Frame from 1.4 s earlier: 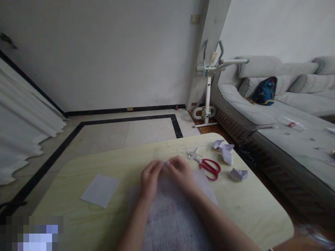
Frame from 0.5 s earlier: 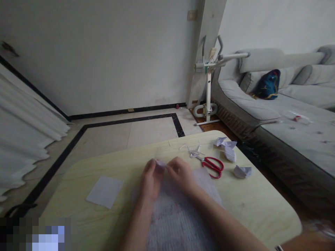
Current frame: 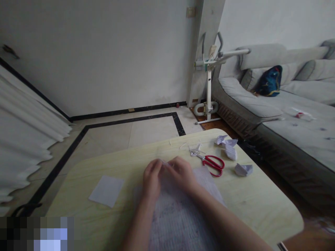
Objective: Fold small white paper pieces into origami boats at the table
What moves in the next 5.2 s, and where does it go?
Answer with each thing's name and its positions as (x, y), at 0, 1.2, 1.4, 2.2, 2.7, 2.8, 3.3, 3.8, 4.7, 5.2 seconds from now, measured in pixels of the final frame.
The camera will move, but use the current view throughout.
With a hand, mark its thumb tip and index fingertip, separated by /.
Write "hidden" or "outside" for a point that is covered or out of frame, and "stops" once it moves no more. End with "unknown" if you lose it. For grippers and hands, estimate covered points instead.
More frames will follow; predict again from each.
small folded white paper piece: (164, 164) (165, 161) (164, 163) (166, 162) (163, 166) (163, 166) (169, 164) (165, 161) (170, 163) (171, 164)
left hand: (163, 161)/(161, 162) (165, 164)/(165, 167) (167, 164)/(166, 168) (168, 164)/(169, 167) (168, 166)/(168, 171) (167, 166)/(168, 171) (167, 164)/(166, 171) (165, 162)/(167, 156) (172, 166)/(174, 164) (174, 167)/(175, 164)
right hand: (167, 167)/(167, 168) (168, 166)/(168, 169) (169, 167)/(168, 169) (170, 164)/(172, 170) (170, 167)/(174, 174) (169, 168)/(173, 174) (168, 167)/(172, 173) (170, 160)/(171, 167) (175, 165)/(175, 163) (178, 165)/(177, 163)

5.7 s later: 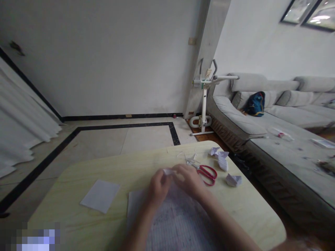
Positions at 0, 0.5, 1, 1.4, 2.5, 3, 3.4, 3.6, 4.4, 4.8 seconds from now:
small folded white paper piece: (169, 172) (170, 171) (169, 173) (169, 172) (170, 172) (171, 172) (171, 171) (178, 166) (249, 163) (243, 169)
left hand: (169, 176)/(172, 172) (169, 177)/(172, 175) (167, 178)/(169, 178) (167, 177)/(170, 177) (169, 177)/(169, 176) (170, 177)/(170, 177) (171, 176)/(170, 175) (171, 177)/(171, 174) (180, 179)/(180, 177) (222, 182)/(215, 180)
right hand: (174, 176)/(170, 172) (174, 179)/(168, 167) (173, 179)/(167, 170) (172, 179)/(167, 170) (174, 179)/(171, 173) (174, 179)/(171, 173) (175, 178)/(172, 174) (182, 172)/(178, 168) (250, 165)/(246, 164) (243, 171)/(240, 167)

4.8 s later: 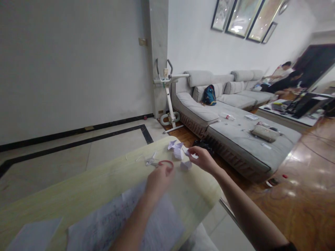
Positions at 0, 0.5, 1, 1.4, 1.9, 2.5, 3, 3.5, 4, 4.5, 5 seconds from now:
small folded white paper piece: (189, 154) (189, 160) (189, 160) (177, 163) (150, 174) (139, 178) (136, 183) stops
folded white origami boat: (186, 165) (184, 165) (184, 165) (175, 170) (144, 180) (134, 183) stops
left hand: (174, 171)/(171, 171) (187, 169)/(183, 166) (186, 167)/(183, 165) (169, 169)/(170, 165) (139, 180)/(142, 176) (127, 184)/(128, 179) (127, 185)/(129, 180) (127, 183)/(131, 180) (127, 183)/(131, 180) (130, 185)/(134, 180) (131, 184)/(133, 181)
right hand: (190, 156)/(188, 154) (190, 163)/(187, 161) (190, 163)/(188, 161) (180, 169)/(179, 167) (155, 181)/(154, 179) (146, 182)/(142, 182) (143, 185)/(138, 186) (141, 187)/(136, 188) (139, 186)/(136, 186) (140, 183)/(136, 184) (148, 186)/(136, 182)

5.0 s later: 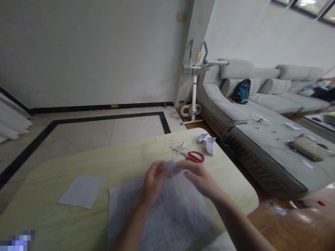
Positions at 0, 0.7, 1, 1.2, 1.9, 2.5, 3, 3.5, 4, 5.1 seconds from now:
folded white origami boat: (170, 167) (170, 167) (172, 169) (169, 169) (172, 172) (169, 172) (171, 176) stops
left hand: (168, 167)/(168, 164) (168, 168)/(168, 164) (170, 170)/(169, 166) (167, 167)/(168, 164) (167, 170)/(169, 160) (165, 168)/(171, 161) (168, 174)/(172, 162) (171, 182)/(177, 165) (172, 180)/(176, 164) (176, 186)/(176, 164)
right hand: (186, 174)/(174, 167) (190, 180)/(174, 170) (191, 182)/(173, 173) (187, 185)/(170, 171) (185, 175)/(181, 172) (178, 180)/(172, 175) (178, 176)/(178, 176) (177, 178)/(175, 175) (175, 178)/(174, 173) (176, 176)/(170, 173)

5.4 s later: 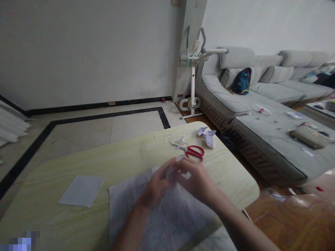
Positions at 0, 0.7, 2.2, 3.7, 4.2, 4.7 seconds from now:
folded white origami boat: (171, 172) (173, 168) (179, 168) (164, 158) (164, 158) (175, 165)
left hand: (173, 183)/(176, 160) (174, 174)/(173, 160) (176, 179)/(179, 159) (168, 164)/(163, 152) (168, 164)/(161, 154) (178, 172)/(168, 161)
right hand: (178, 173)/(172, 169) (178, 173)/(176, 167) (183, 170)/(180, 161) unknown

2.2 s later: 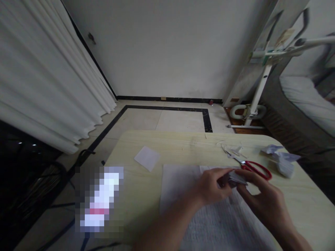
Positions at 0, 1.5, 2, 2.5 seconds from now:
folded white origami boat: (236, 179) (219, 162) (218, 161) (231, 174)
left hand: (230, 187)/(238, 170) (224, 169)/(216, 155) (224, 169)/(215, 156) (232, 182)/(220, 166)

